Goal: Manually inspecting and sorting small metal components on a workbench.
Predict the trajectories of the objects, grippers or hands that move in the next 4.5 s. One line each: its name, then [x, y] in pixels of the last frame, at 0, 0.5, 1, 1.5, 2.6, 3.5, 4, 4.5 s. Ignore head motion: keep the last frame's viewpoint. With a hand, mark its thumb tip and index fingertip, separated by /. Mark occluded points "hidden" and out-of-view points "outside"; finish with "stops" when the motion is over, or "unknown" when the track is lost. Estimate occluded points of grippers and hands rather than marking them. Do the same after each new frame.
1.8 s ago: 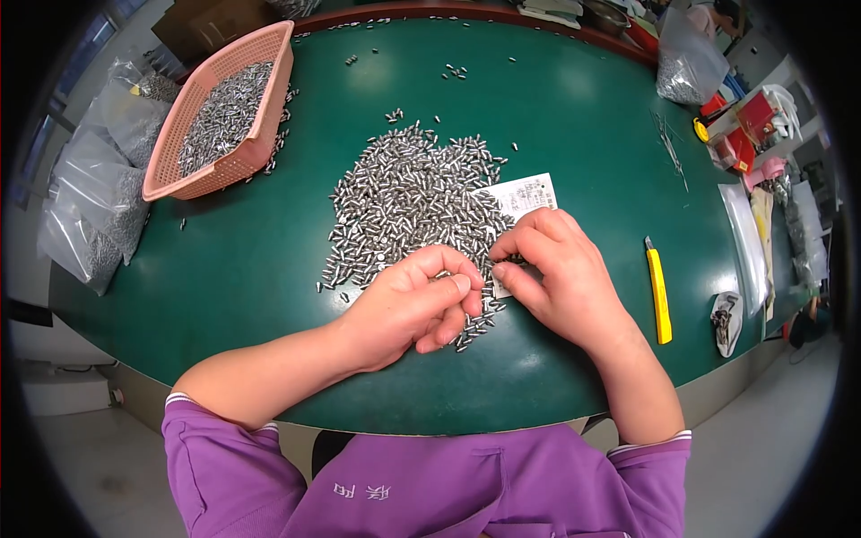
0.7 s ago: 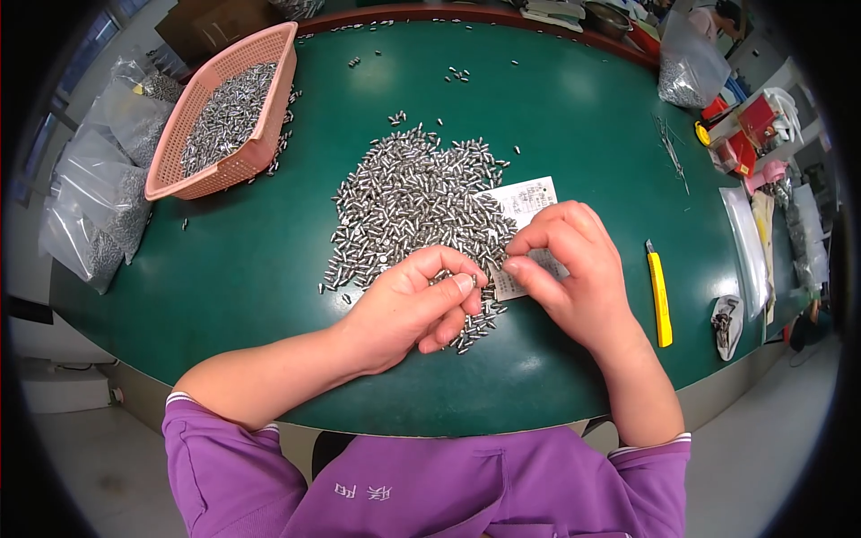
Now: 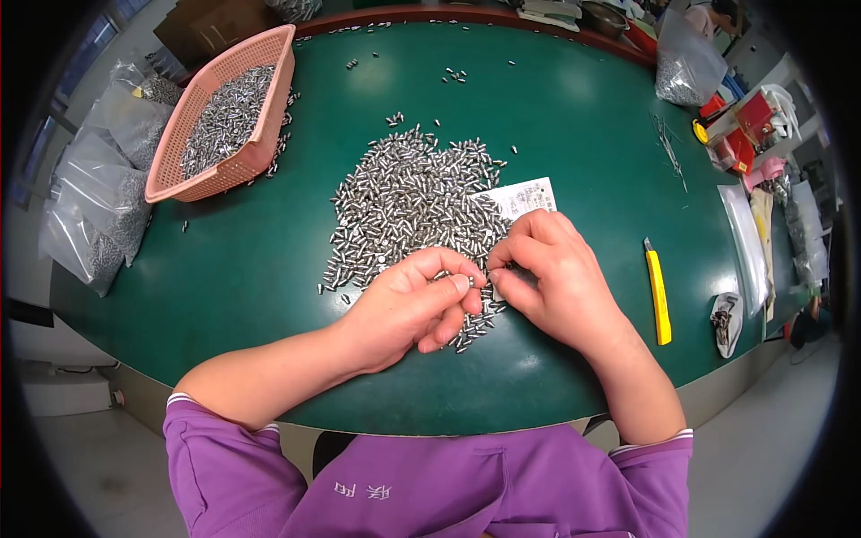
right hand: [502, 275]/[505, 264] [497, 278]/[494, 268] [507, 262]/[501, 242] [522, 268]/[520, 255] [507, 260]/[511, 250] [506, 262]/[507, 252] [501, 269]/[500, 250] [497, 262]/[500, 251]

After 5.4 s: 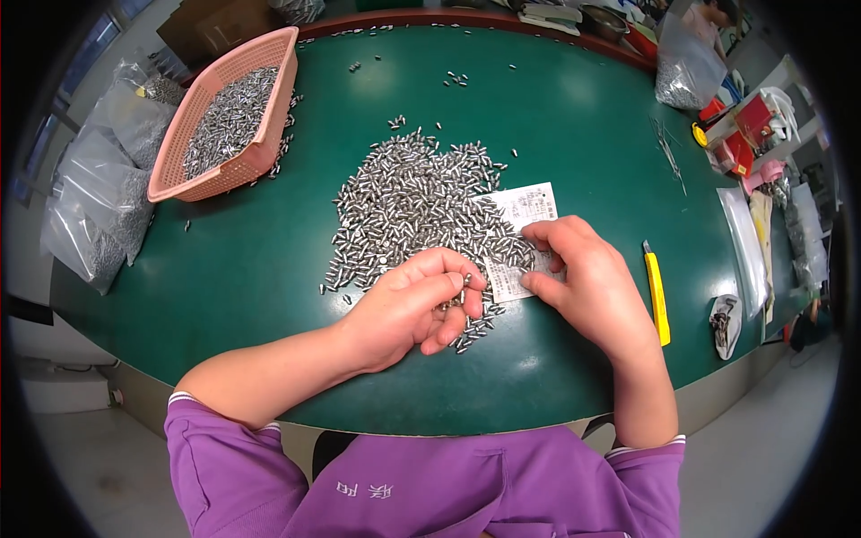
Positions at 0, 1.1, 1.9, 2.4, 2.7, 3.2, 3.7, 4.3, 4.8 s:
right hand: [537, 275]/[535, 236] [506, 263]/[504, 249] [509, 255]/[505, 235] [515, 261]/[512, 250] [500, 270]/[497, 244] [517, 256]/[511, 242] [527, 261]/[524, 250] [485, 285]/[480, 275] [524, 254]/[524, 243]

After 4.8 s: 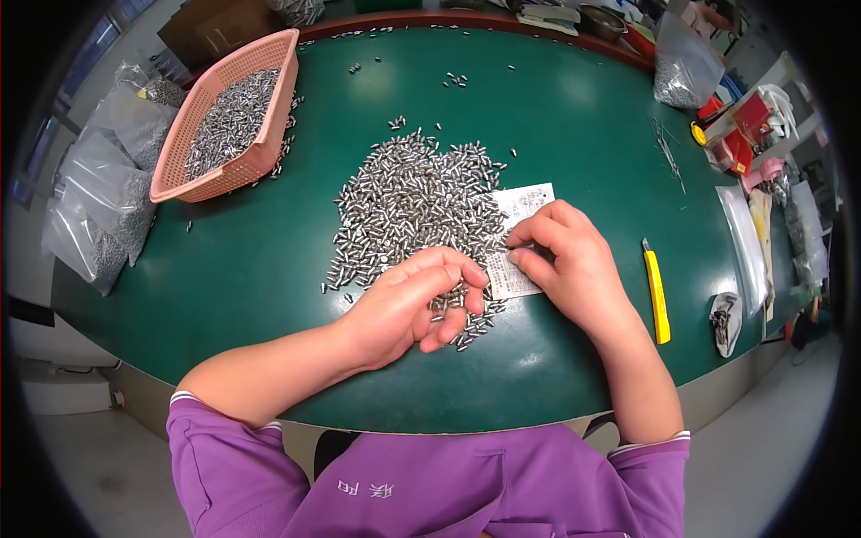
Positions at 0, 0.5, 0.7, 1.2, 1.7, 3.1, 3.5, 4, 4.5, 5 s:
handful of small silver metal components: [449, 303] [448, 300] [446, 284] [449, 305] [450, 306] [448, 304] [448, 306] [448, 303] [448, 304] [448, 287]
left hand: [459, 269]/[478, 278] [468, 281]/[479, 279] [473, 285]/[476, 278] [462, 274]/[480, 280] [466, 275]/[477, 282] [459, 271]/[479, 278] [469, 275]/[478, 281] [469, 275]/[478, 281] [456, 266]/[480, 282] [469, 273]/[479, 282]
right hand: [524, 253]/[524, 242] [515, 257]/[518, 248] [496, 271]/[497, 261] [513, 258]/[511, 245] [519, 258]/[521, 247] [517, 256]/[518, 246] [511, 257]/[513, 247] [497, 266]/[496, 256] [511, 256]/[512, 248] [486, 278]/[482, 265]

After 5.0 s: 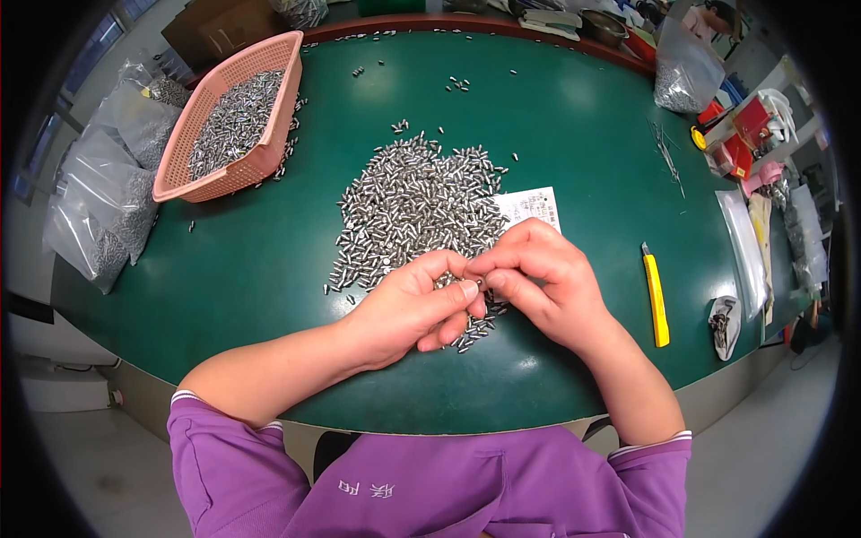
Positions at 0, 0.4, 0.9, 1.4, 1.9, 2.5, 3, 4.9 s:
handful of small silver metal components: [449, 289] [450, 305] [450, 305] [449, 285] [449, 306] [449, 308] [449, 307] [447, 286]
right hand: [487, 280]/[483, 267] [507, 260]/[506, 247] [513, 256]/[518, 247] [490, 276]/[485, 269] [518, 248]/[509, 230] [513, 257]/[514, 246] [505, 257]/[502, 245] [490, 277]/[490, 268]

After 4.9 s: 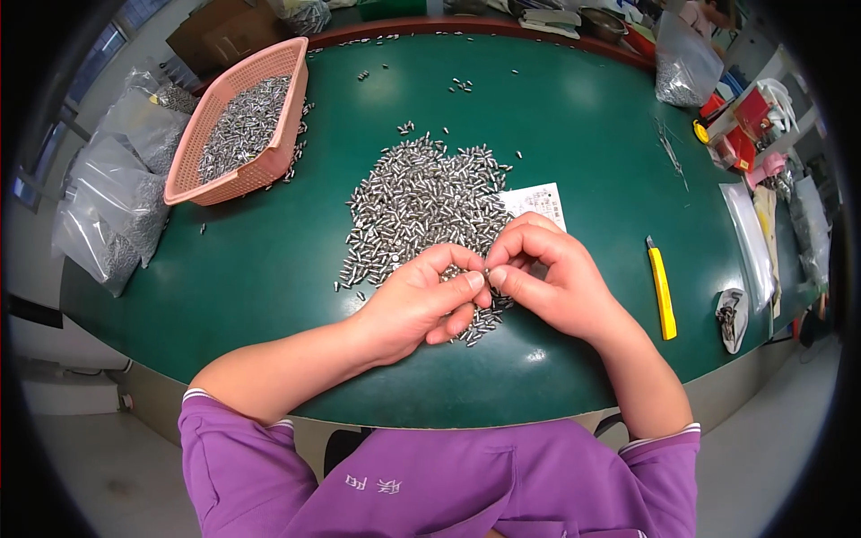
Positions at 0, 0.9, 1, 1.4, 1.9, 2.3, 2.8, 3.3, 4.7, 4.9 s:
handful of small silver metal components: [455, 281] [455, 304] [454, 303] [453, 279] [453, 299] [453, 278] [454, 301] [452, 292] [311, 145] [242, 73]
left hand: [476, 272]/[484, 272] [474, 276]/[487, 278] [473, 275]/[486, 277] [475, 274]/[483, 270] [463, 264]/[483, 272] [475, 275]/[481, 268] [471, 267]/[488, 274] [470, 269]/[486, 269] [291, 121]/[316, 117] [215, 56]/[238, 56]
right hand: [497, 271]/[496, 262] [521, 237]/[526, 227] [519, 235]/[526, 226] [491, 271]/[490, 262] [516, 246]/[515, 234] [489, 272]/[489, 262] [528, 230]/[521, 210] [520, 241]/[512, 220] [513, 244]/[506, 229] [507, 244]/[500, 230]

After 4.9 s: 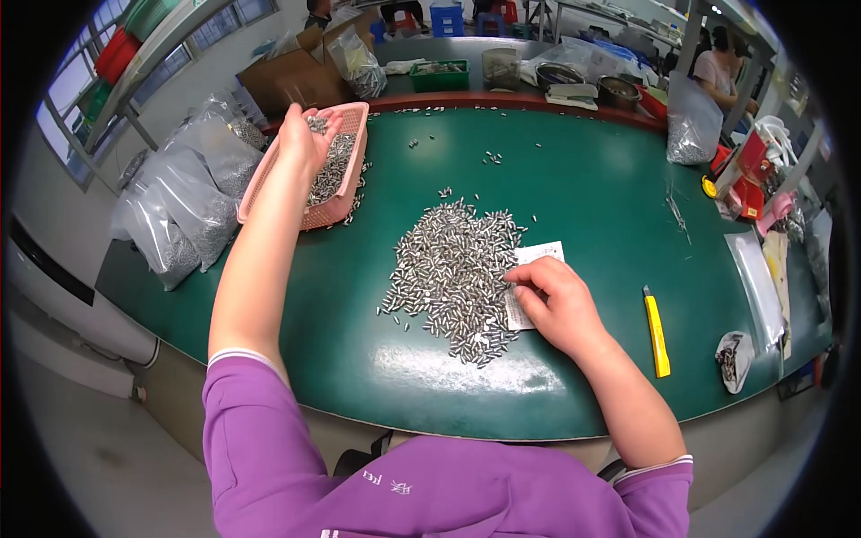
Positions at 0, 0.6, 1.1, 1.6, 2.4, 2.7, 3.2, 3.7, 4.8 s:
small silver metal component: hidden hidden hidden hidden hidden hidden hidden [465, 291] [450, 273]
left hand: [296, 105]/[314, 109] [352, 134]/[367, 118] [397, 221]/[402, 199] unknown
right hand: [521, 291]/[516, 279] [533, 281]/[528, 270] stops

